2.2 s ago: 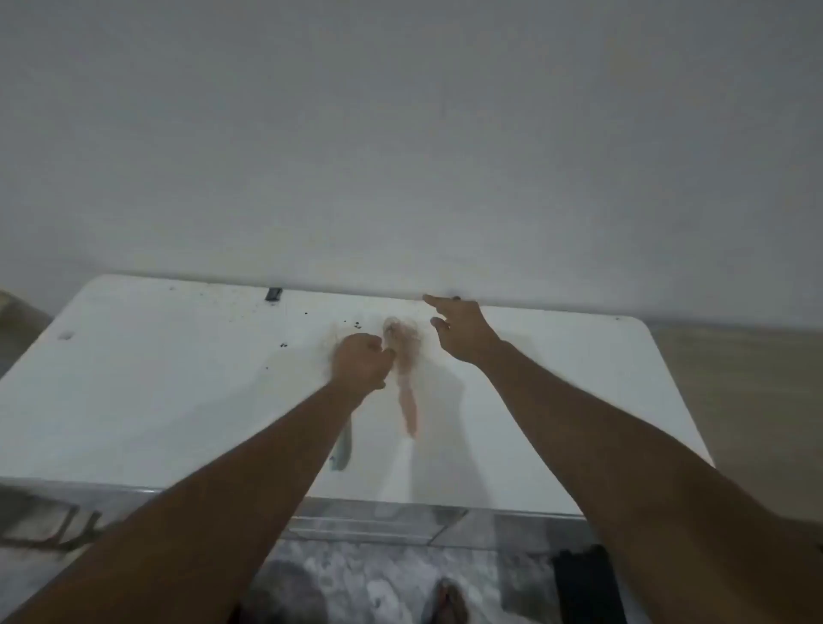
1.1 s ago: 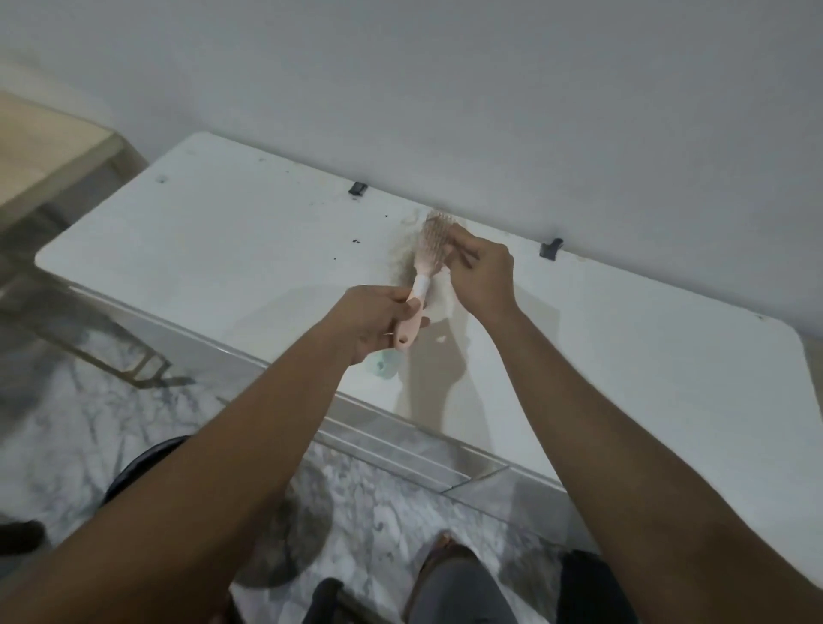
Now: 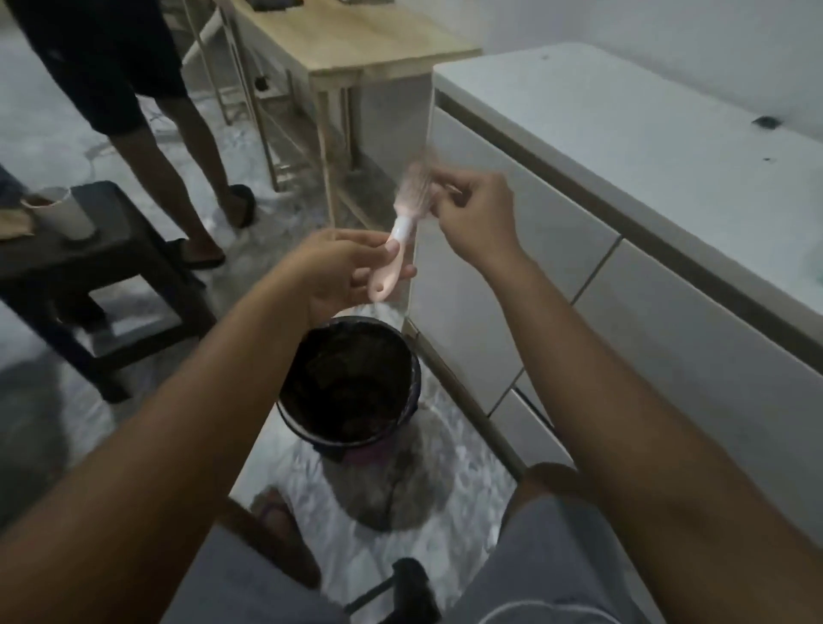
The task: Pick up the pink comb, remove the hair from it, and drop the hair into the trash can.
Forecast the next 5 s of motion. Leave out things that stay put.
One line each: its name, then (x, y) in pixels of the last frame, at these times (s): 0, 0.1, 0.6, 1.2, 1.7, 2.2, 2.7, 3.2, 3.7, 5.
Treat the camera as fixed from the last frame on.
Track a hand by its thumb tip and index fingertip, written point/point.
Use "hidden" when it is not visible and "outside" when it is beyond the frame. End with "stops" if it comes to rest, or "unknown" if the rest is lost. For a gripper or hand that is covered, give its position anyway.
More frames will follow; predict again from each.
pink hairbrush: (403, 229) (377, 267) (338, 334) (312, 380) (299, 390) (317, 379) (311, 384) (305, 385) (314, 382) (313, 377)
brown hair clump: (415, 187) (387, 225) (346, 295) (319, 350) (338, 329) hidden hidden hidden hidden hidden
left hand: (396, 256)/(404, 251) (372, 295)/(375, 285) (335, 362)/(341, 349) (307, 392)/(316, 387) (296, 401)/(302, 396) (314, 393)/(318, 383) (308, 398)/(313, 390) (304, 398)/(306, 390) (311, 397)/(315, 387) (312, 398)/(316, 385)
right hand: (432, 191)/(426, 171) (407, 228)/(400, 207) (359, 297)/(355, 283) (333, 356)/(331, 349) (350, 313)/(350, 310) (322, 369)/(329, 323) (325, 333)/(322, 329) (347, 341)/(347, 342) (330, 342)/(334, 327) (355, 362)/(359, 339)

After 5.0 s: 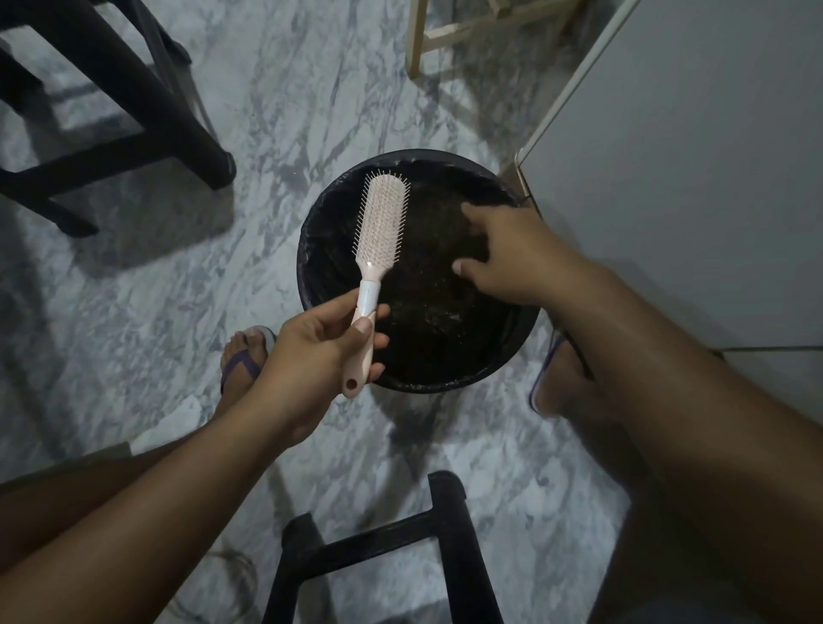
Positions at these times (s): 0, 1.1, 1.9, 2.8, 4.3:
pink hairbrush: (370, 283) (367, 288) (367, 277) (395, 305) (403, 288)
left hand: (365, 322)/(372, 292) (363, 323)/(371, 293) (362, 318)/(367, 285) (380, 354)/(392, 305) (393, 338)/(412, 308)
right hand: (451, 262)/(460, 211) (465, 177)/(452, 165) (444, 222)/(438, 197) (412, 233)/(421, 223) (447, 172)/(447, 184)

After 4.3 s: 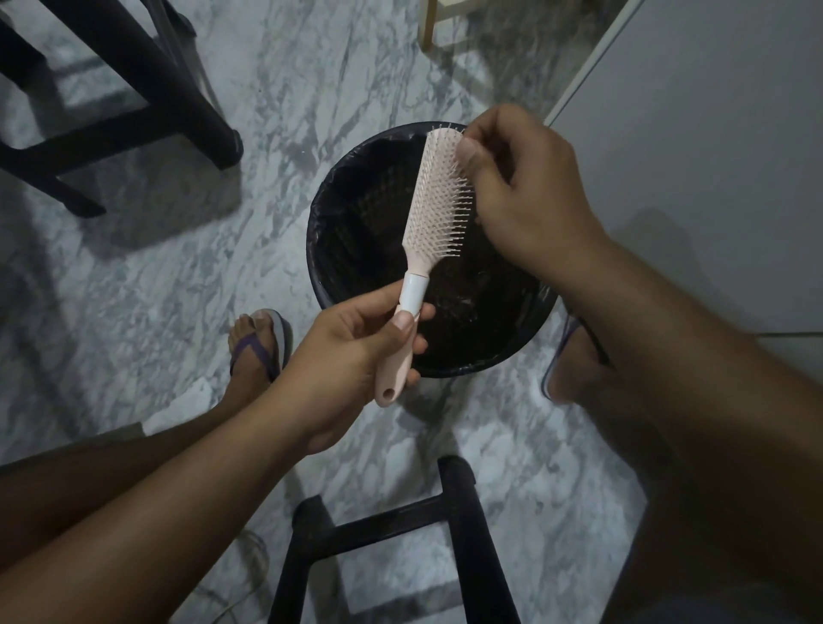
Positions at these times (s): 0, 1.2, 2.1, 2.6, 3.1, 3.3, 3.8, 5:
pink hairbrush: (419, 266) (409, 277) (402, 264) (406, 259) (418, 269) (418, 270) (410, 273) (422, 283)
left hand: (408, 319)/(428, 288) (402, 321)/(427, 294) (404, 325)/(422, 285) (400, 317)/(414, 271) (411, 327)/(431, 288) (413, 326)/(430, 285) (403, 328)/(413, 276) (419, 337)/(443, 299)
right hand: (469, 140)/(467, 154) (536, 75)/(527, 83) (463, 145)/(461, 144) (422, 220)/(431, 198) (485, 136)/(473, 146) (445, 212)/(440, 213) (429, 218)/(440, 210) (485, 139)/(481, 155)

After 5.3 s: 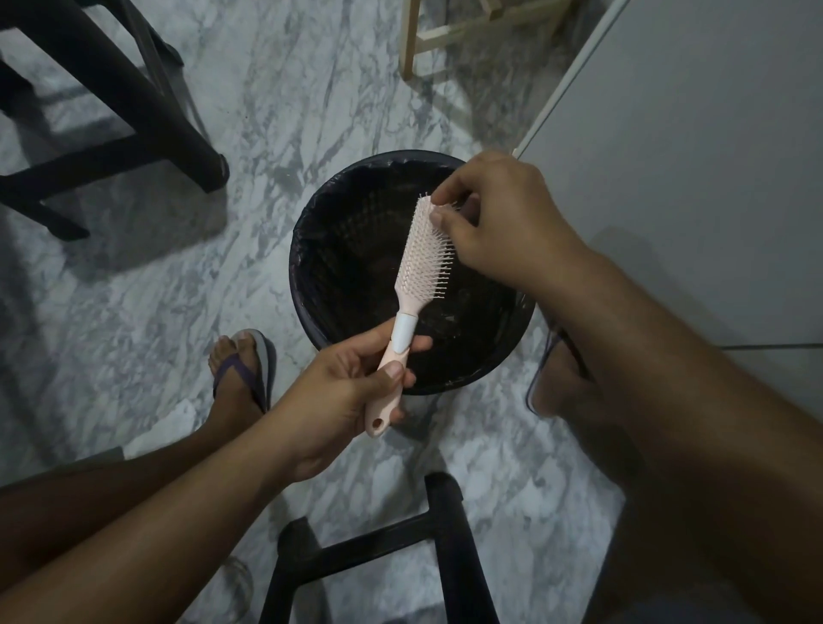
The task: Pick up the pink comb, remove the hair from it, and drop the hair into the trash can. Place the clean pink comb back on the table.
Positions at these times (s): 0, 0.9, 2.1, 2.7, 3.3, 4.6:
pink hairbrush: (408, 313) (398, 294) (402, 280) (426, 270) (456, 187) hidden
left hand: (402, 368)/(421, 321) (391, 348)/(410, 300) (398, 342)/(418, 298) (423, 321)/(438, 283) (444, 246)/(448, 205) unknown
right hand: (433, 211)/(435, 200) (401, 225)/(402, 227) (444, 168)/(437, 168) (437, 199)/(449, 197) (483, 88)/(515, 71) unknown

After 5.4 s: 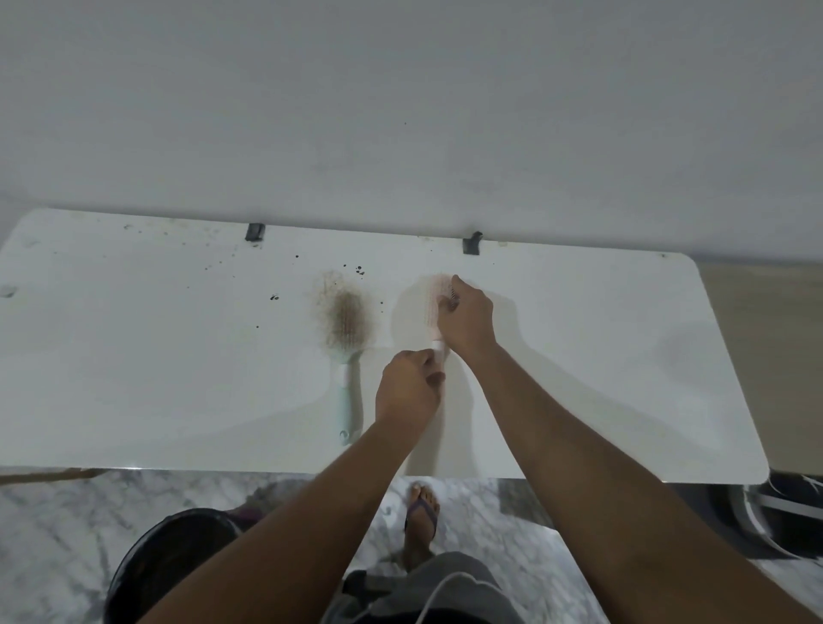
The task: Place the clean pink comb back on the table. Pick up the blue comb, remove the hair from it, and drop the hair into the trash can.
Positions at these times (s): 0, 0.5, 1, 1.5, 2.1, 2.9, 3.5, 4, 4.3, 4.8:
light blue hairbrush: (345, 364) (345, 364) (343, 369) (331, 367) (114, 492) outside outside outside outside outside
fuzzy brown hair clump: (343, 313) (343, 313) (338, 313) (334, 314) (112, 412) outside outside outside outside (150, 617)
left hand: (431, 372)/(434, 371) (347, 344)/(343, 333) (358, 391)/(344, 376) (347, 396)/(341, 378) (154, 489)/(144, 474) outside outside outside outside outside
right hand: (446, 300)/(449, 304) (421, 277)/(433, 258) (354, 324)/(361, 325) (348, 322)/(354, 306) (139, 410)/(149, 382) outside/(54, 621) outside outside/(136, 623) outside (194, 623)/(160, 589)

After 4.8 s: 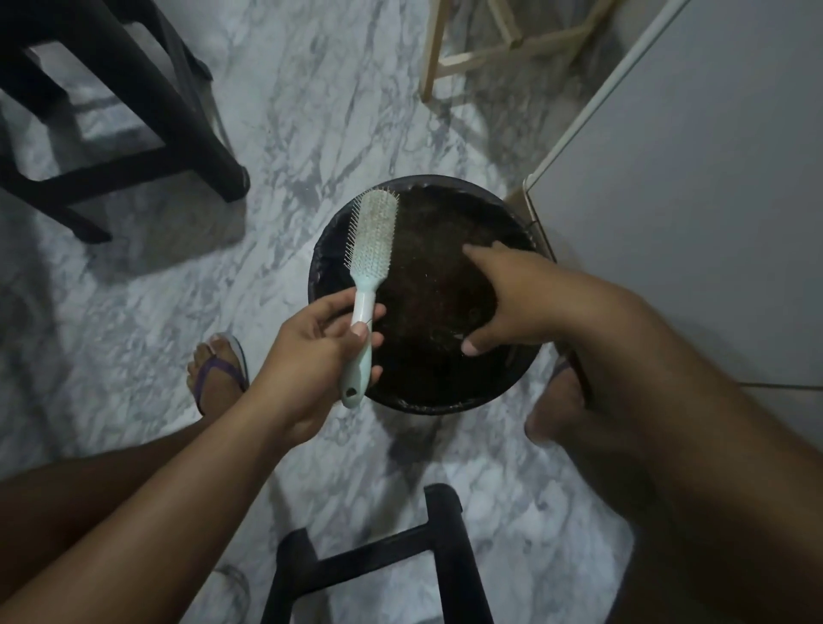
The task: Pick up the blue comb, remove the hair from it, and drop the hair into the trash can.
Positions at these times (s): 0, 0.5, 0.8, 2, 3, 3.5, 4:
light blue hairbrush: (365, 295) (382, 288) (399, 310) (372, 283) (353, 237) (363, 251) (407, 274)
left hand: (366, 322)/(370, 291) (378, 319)/(386, 282) (393, 343)/(402, 307) (368, 321)/(372, 281) (355, 288)/(357, 244) (361, 299)/(365, 255) (398, 327)/(412, 277)
right hand: (464, 351)/(465, 255) (425, 265)/(425, 273) (459, 276)/(456, 280) (482, 280)/(464, 231) (432, 312)/(435, 326) (452, 317)/(444, 264) (398, 261)/(393, 260)

